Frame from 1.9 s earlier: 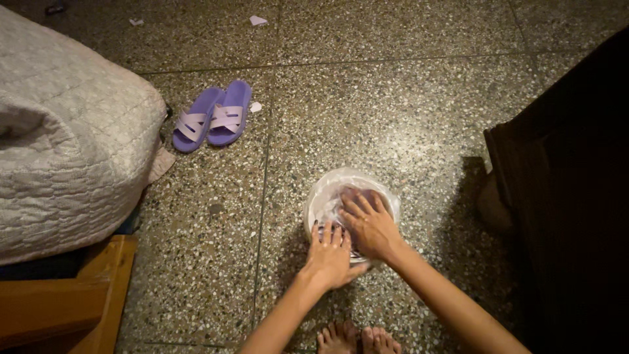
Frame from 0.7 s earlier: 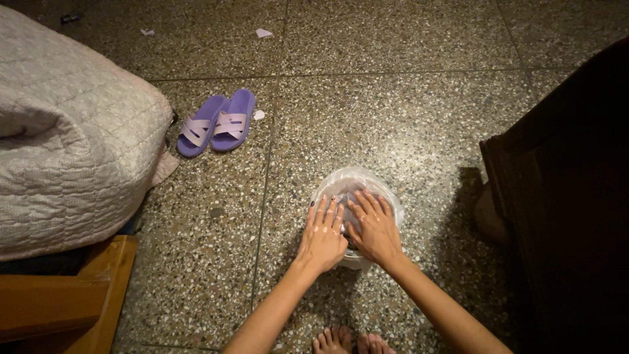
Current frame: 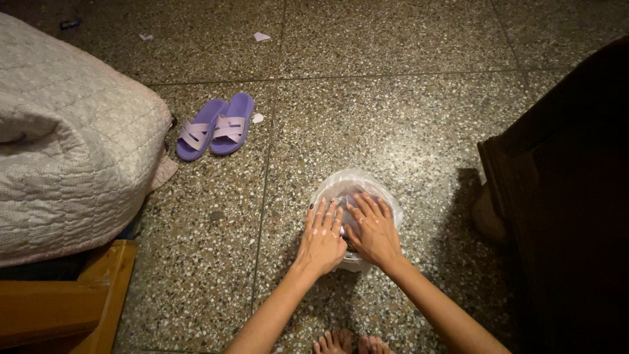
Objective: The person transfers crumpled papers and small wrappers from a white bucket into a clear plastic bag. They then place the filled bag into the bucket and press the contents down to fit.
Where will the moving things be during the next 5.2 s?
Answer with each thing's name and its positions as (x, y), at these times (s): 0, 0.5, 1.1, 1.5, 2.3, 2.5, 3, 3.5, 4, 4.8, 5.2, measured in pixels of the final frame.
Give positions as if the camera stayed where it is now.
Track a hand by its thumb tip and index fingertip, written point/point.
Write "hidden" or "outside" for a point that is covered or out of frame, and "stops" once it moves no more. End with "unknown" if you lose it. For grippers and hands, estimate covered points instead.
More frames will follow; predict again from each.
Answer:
clear plastic bag of papers: (354, 213) (354, 213) (354, 213) (358, 221) (357, 223) (363, 215) (368, 216) (359, 205) (345, 215) (391, 230) (370, 233)
left hand: (341, 238)/(337, 207) (341, 237)/(337, 208) (298, 224)/(295, 219) (309, 241)/(327, 247) (309, 240)/(308, 223) (302, 236)/(300, 210) (289, 247)/(285, 255) (260, 202)/(267, 198) (256, 239)/(246, 256) (321, 230)/(352, 202) (326, 214)/(338, 223)
right hand: (348, 226)/(350, 205) (349, 226)/(351, 206) (395, 209)/(395, 200) (398, 199)/(381, 202) (384, 204)/(380, 201) (422, 172)/(417, 163) (435, 175)/(436, 162) (432, 195)/(421, 186) (425, 187)/(416, 178) (338, 228)/(332, 226) (354, 216)/(342, 200)

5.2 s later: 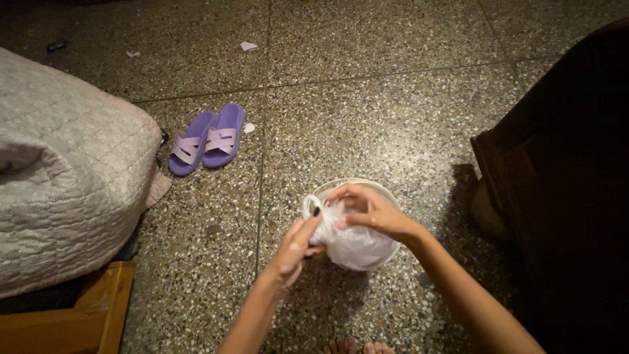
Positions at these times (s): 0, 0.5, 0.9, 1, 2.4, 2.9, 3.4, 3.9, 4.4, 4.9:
clear plastic bag of papers: (354, 239) (337, 220) (335, 224) (332, 223) (330, 220) (326, 214) (322, 218) (340, 232) (336, 230) (335, 232)
white bucket: (356, 223) (356, 223) (356, 223) (356, 223) (356, 223) (356, 223) (328, 222) (336, 229) (336, 235) (336, 235)
left hand: (318, 220)/(331, 228) (308, 205)/(338, 220) (315, 213)/(321, 227) (308, 211)/(320, 226) (328, 225)/(329, 200) (339, 238)/(328, 222) (360, 238)/(354, 226) (328, 214)/(331, 186) (335, 226)/(322, 194) (333, 226)/(326, 200)
right hand: (345, 220)/(332, 205) (338, 224)/(329, 206) (335, 239)/(318, 218) (338, 240)/(315, 206) (349, 227)/(338, 214) (334, 243)/(334, 228) (357, 217)/(349, 194) (369, 224)/(345, 196) (339, 225)/(348, 196) (341, 225)/(351, 194)

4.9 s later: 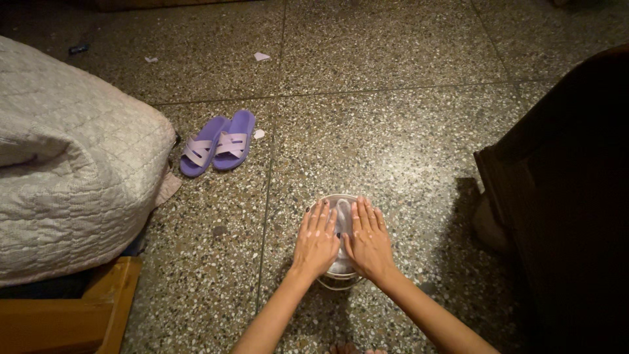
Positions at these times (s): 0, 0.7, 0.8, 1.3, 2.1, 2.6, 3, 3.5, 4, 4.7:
left hand: (337, 235)/(331, 209) (336, 237)/(331, 211) (336, 236)/(330, 211) (336, 237)/(330, 212) (335, 237)/(330, 212) (335, 237)/(329, 207) (341, 240)/(330, 209) (345, 248)/(333, 210) (341, 238)/(327, 204) (336, 242)/(336, 238)

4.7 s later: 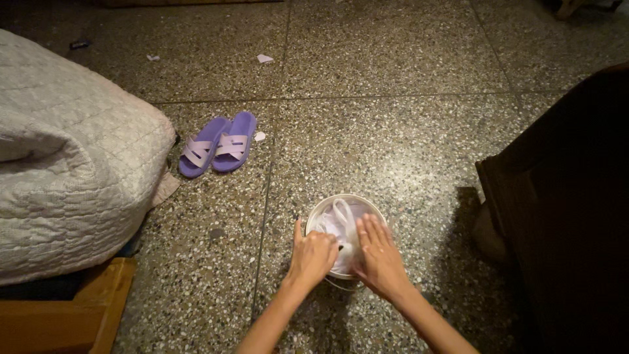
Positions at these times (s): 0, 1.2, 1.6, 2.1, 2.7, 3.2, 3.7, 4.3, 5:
clear plastic bag of papers: (346, 236) (345, 229) (345, 224) (338, 211) (384, 194) (413, 241) (412, 240) (417, 241) (436, 241)
left hand: (335, 245)/(336, 242) (351, 252)/(314, 213) (362, 252)/(339, 212) (338, 215)/(328, 208) (353, 231)/(335, 190) (361, 285)/(363, 243) (355, 276)/(356, 233) (360, 272)/(353, 234) (359, 270)/(353, 235)
right hand: (354, 260)/(361, 218) (364, 219)/(360, 216) (362, 221)/(355, 209) (340, 246)/(328, 205) (410, 200)/(423, 177) (421, 238)/(437, 210) (399, 240)/(416, 199) (397, 255)/(397, 229) (430, 252)/(423, 231)

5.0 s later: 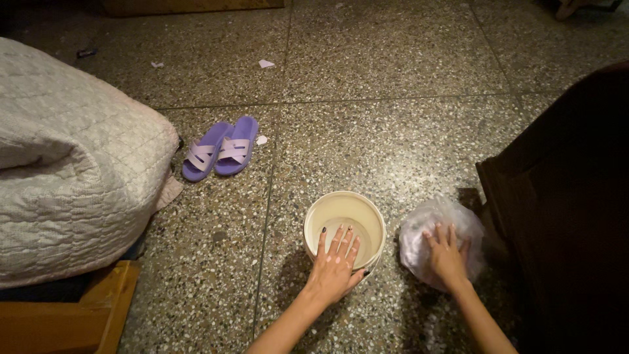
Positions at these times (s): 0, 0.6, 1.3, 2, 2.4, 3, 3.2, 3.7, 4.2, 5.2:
clear plastic bag of papers: (439, 243) (440, 240) (448, 252) stops
white bucket: (345, 233) (328, 223) (327, 229) stops
left hand: (363, 272)/(357, 237) (345, 262)/(332, 228) (332, 253)/(320, 218) (328, 227)/(311, 198) (321, 242)/(304, 212) stops
right hand: (433, 254)/(426, 233) (430, 247)/(463, 219) (341, 242)/(355, 205) (336, 233)/(348, 196) (334, 236)/(350, 205) stops

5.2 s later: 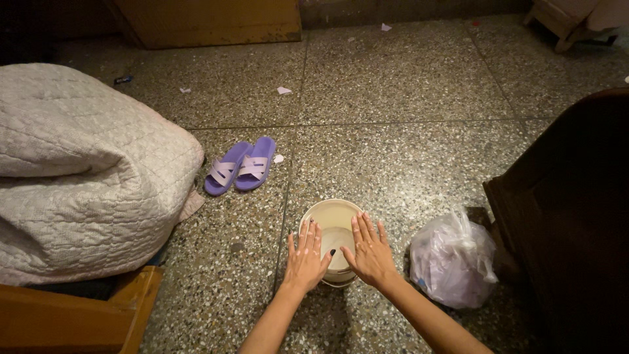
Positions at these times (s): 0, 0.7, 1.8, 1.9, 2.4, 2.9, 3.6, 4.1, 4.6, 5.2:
clear plastic bag of papers: (452, 262) (452, 262) (452, 262) (452, 262) (452, 262) (452, 262) (427, 253) (405, 251) stops
left hand: (330, 252)/(317, 226) (330, 252)/(317, 225) (330, 252)/(317, 226) (330, 253)/(317, 226) (330, 252)/(317, 225) (333, 251)/(318, 220) (341, 253)/(328, 221) (345, 250)/(330, 215) (350, 253)/(330, 217) (350, 250)/(330, 216)
right hand: (343, 247)/(357, 218) (343, 247)/(357, 217) (344, 247)/(358, 217) (344, 247)/(358, 217) (344, 247)/(358, 217) (359, 242)/(377, 217) (383, 270)/(392, 239) (393, 239)/(407, 213) (384, 239)/(405, 210) (383, 237)/(405, 208)

